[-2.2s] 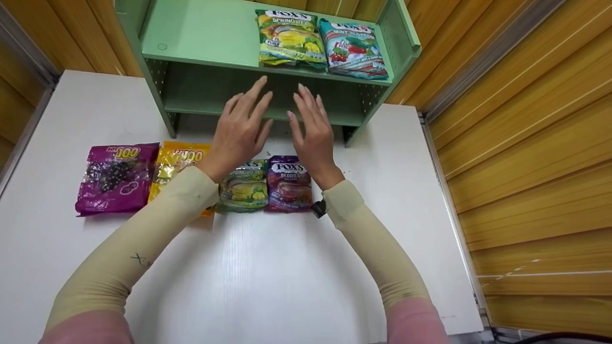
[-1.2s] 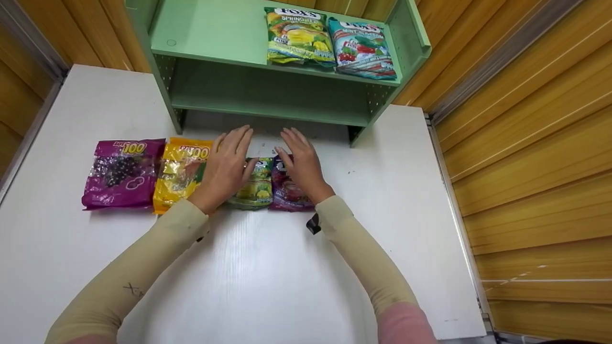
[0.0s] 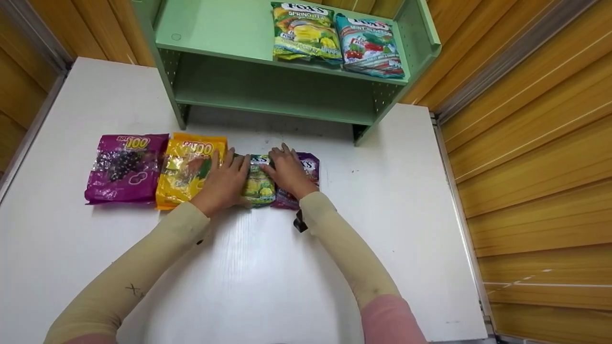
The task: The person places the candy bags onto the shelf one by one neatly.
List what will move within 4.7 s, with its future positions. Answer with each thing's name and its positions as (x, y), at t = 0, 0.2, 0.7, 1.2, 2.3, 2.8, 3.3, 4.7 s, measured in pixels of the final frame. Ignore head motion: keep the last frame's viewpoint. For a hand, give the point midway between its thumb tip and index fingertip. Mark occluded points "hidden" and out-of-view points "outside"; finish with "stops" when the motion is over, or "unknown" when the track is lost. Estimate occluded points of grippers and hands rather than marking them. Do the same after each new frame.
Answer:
green Fox's Spring Tea candy bags: (253, 182) (254, 181) (254, 181) (253, 181) (257, 175) (262, 171) (274, 165) (266, 143)
left hand: (256, 185) (252, 189) (251, 188) (252, 186) (256, 181) (259, 178) (263, 174) (256, 154)
right hand: (269, 164) (270, 163) (270, 163) (275, 159) (268, 165) (275, 164) (290, 157) (296, 144)

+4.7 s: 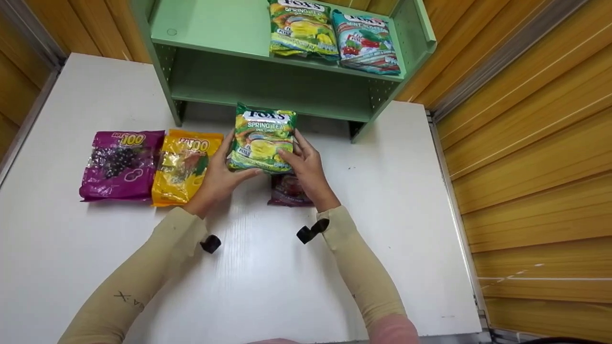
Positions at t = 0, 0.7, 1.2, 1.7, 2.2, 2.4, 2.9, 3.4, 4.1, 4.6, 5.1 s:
green Fox's Spring Tea candy bags: (263, 139) (245, 116) (230, 92) (227, 74) (226, 61) (224, 56) (225, 45) (226, 39) (223, 27) (222, 21) (221, 19)
left hand: (253, 150) (230, 129) (216, 107) (212, 89) (211, 75) (210, 71) (212, 58) (212, 51) (208, 39) (207, 33) (204, 31)
right hand: (293, 140) (276, 126) (262, 105) (261, 89) (261, 79) (261, 78) (265, 68) (263, 60) (256, 57) (252, 53) (251, 50)

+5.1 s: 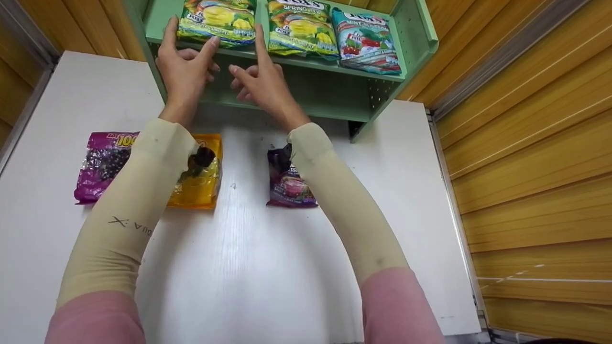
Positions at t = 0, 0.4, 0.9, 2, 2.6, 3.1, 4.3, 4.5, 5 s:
yellow Lot 100 mango candy bags: (196, 176) (196, 176) (196, 176) (186, 170) (186, 170) (203, 172) (261, 175) (272, 176) (281, 176)
magenta Lot 100 blackcurrant candy bags: (111, 164) (111, 164) (111, 164) (121, 167) (122, 167) (140, 170) (202, 171) (214, 172) (222, 173)
left hand: (201, 30) (198, 38) (197, 76) (108, 142) (109, 146) (125, 147) (190, 152) (201, 154) (211, 158)
right hand: (249, 49) (234, 70) (231, 115) (219, 159) (218, 162) (233, 163) (288, 168) (299, 169) (303, 170)

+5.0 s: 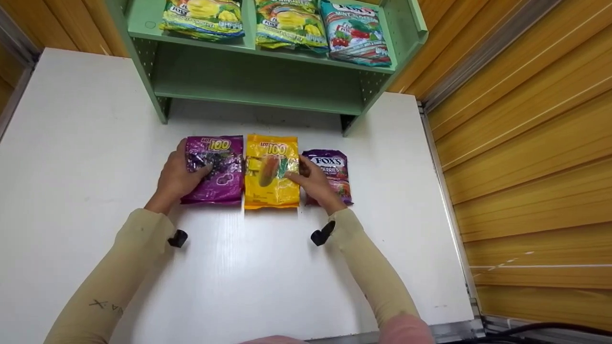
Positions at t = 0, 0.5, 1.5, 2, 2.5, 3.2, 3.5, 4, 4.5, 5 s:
yellow Lot 100 mango candy bags: (273, 172) (272, 172) (272, 172) (272, 171) (271, 171) (272, 171) (272, 170) (273, 167) (274, 154) (275, 130)
magenta Lot 100 blackcurrant candy bags: (213, 170) (206, 170) (190, 172) (185, 169) stops
left hand: (201, 155) (190, 156) (183, 152) (239, 172) (260, 189) (260, 190) (262, 190) (263, 188) (262, 176) (267, 155)
right hand: (296, 165) (296, 165) (299, 169) (300, 176) (295, 183) (295, 190) (293, 189) (293, 186) (296, 175) (298, 152)

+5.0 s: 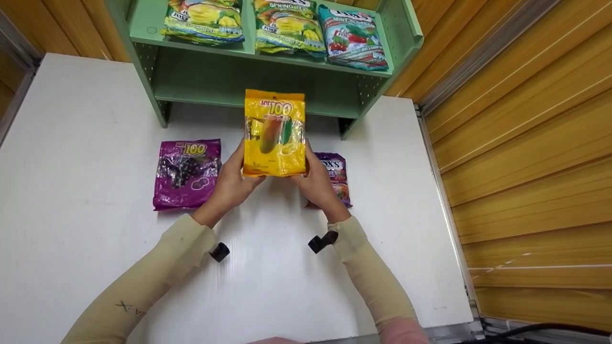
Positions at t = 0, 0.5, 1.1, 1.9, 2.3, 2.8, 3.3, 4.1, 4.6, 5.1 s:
yellow Lot 100 mango candy bags: (274, 133) (274, 112) (273, 105) (272, 93) (272, 89) (273, 84) (273, 83) (290, 84) (312, 87) (326, 88)
left hand: (267, 157) (266, 138) (266, 127) (259, 112) (256, 111) (254, 108) (256, 102) (278, 104) (299, 110) (317, 116)
right hand: (297, 155) (295, 136) (295, 127) (298, 114) (301, 112) (303, 112) (302, 106) (317, 109) (339, 110) unknown

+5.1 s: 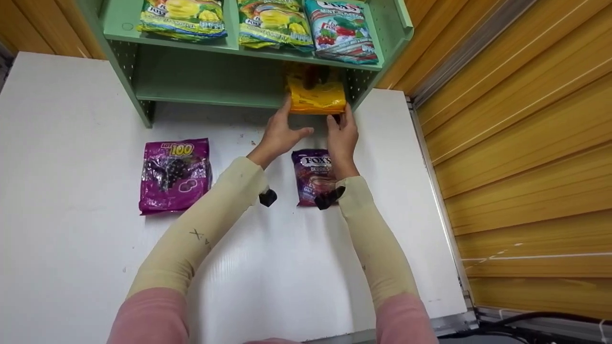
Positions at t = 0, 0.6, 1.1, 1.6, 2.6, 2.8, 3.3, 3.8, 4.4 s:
purple Fox's Berries candy bag: (317, 177) (317, 177) (317, 177) (317, 177) (312, 179) (312, 179) (311, 179) (310, 176) (303, 173)
left hand: (306, 112) (312, 113) (306, 124) (307, 156) (310, 191) (309, 193) (309, 191) (308, 188) (302, 183)

